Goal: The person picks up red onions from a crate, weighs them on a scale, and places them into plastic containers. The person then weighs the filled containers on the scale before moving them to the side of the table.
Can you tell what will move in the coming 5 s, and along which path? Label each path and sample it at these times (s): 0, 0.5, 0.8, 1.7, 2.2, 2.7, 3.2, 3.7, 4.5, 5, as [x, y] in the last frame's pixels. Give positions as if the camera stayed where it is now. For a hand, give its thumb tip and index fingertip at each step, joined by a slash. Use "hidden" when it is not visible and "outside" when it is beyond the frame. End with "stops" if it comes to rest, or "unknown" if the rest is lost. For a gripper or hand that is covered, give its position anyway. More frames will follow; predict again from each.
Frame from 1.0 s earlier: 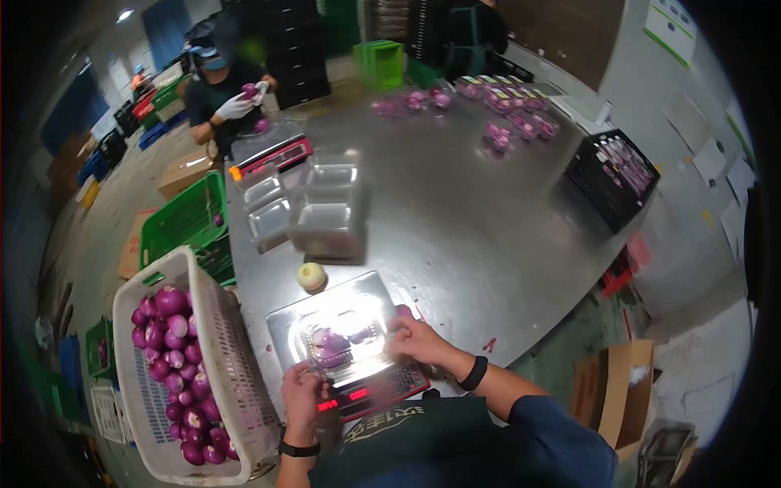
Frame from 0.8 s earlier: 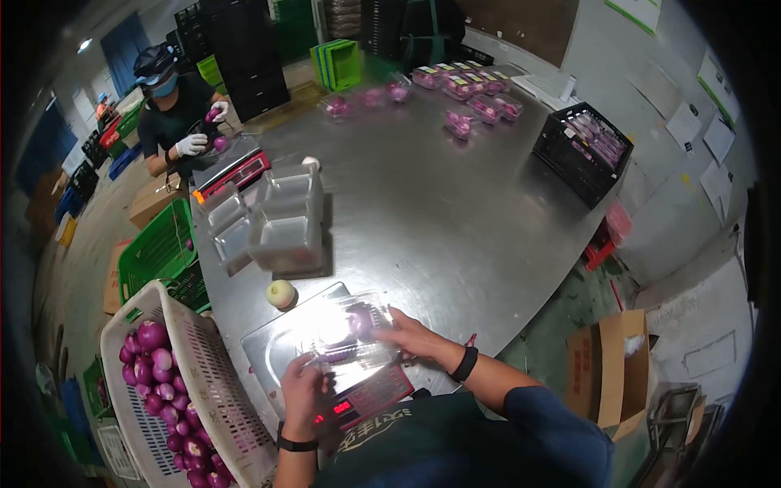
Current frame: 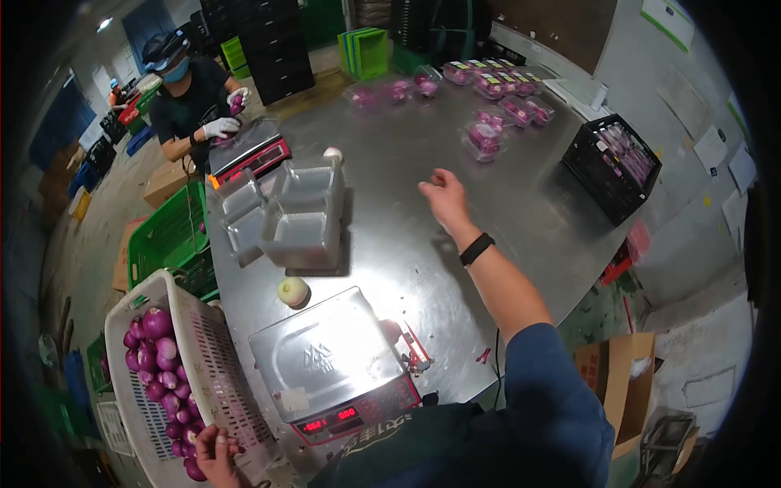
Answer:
clear plastic clamshell container: [303, 210] [301, 247] [308, 220] [303, 363] [308, 358] stops
dark red onion: hidden hidden hidden hidden [219, 395] [306, 362] [332, 347] [315, 353] [321, 368] [322, 365]
pale purple and white onion: hidden hidden [216, 391] [216, 391] [220, 388] [225, 384] [198, 393] [231, 429] [301, 381] [305, 379]
left hand: [219, 436]/[214, 426] [178, 477]/[176, 476] [202, 473]/[193, 463] [198, 451]/[188, 422] [183, 415]/[185, 405] [231, 391]/[214, 389] [205, 411]/[189, 393] [205, 448]/[207, 415] [310, 402]/[276, 385] [302, 419]/[300, 406]
right hand: [421, 183]/[432, 172] [283, 252]/[290, 247] [295, 245]/[305, 238] [265, 412]/[255, 393] [212, 419]/[204, 384] [290, 362]/[293, 352] [319, 345]/[318, 336] [309, 378]/[303, 332] [330, 384]/[305, 356] [322, 309]/[320, 285]

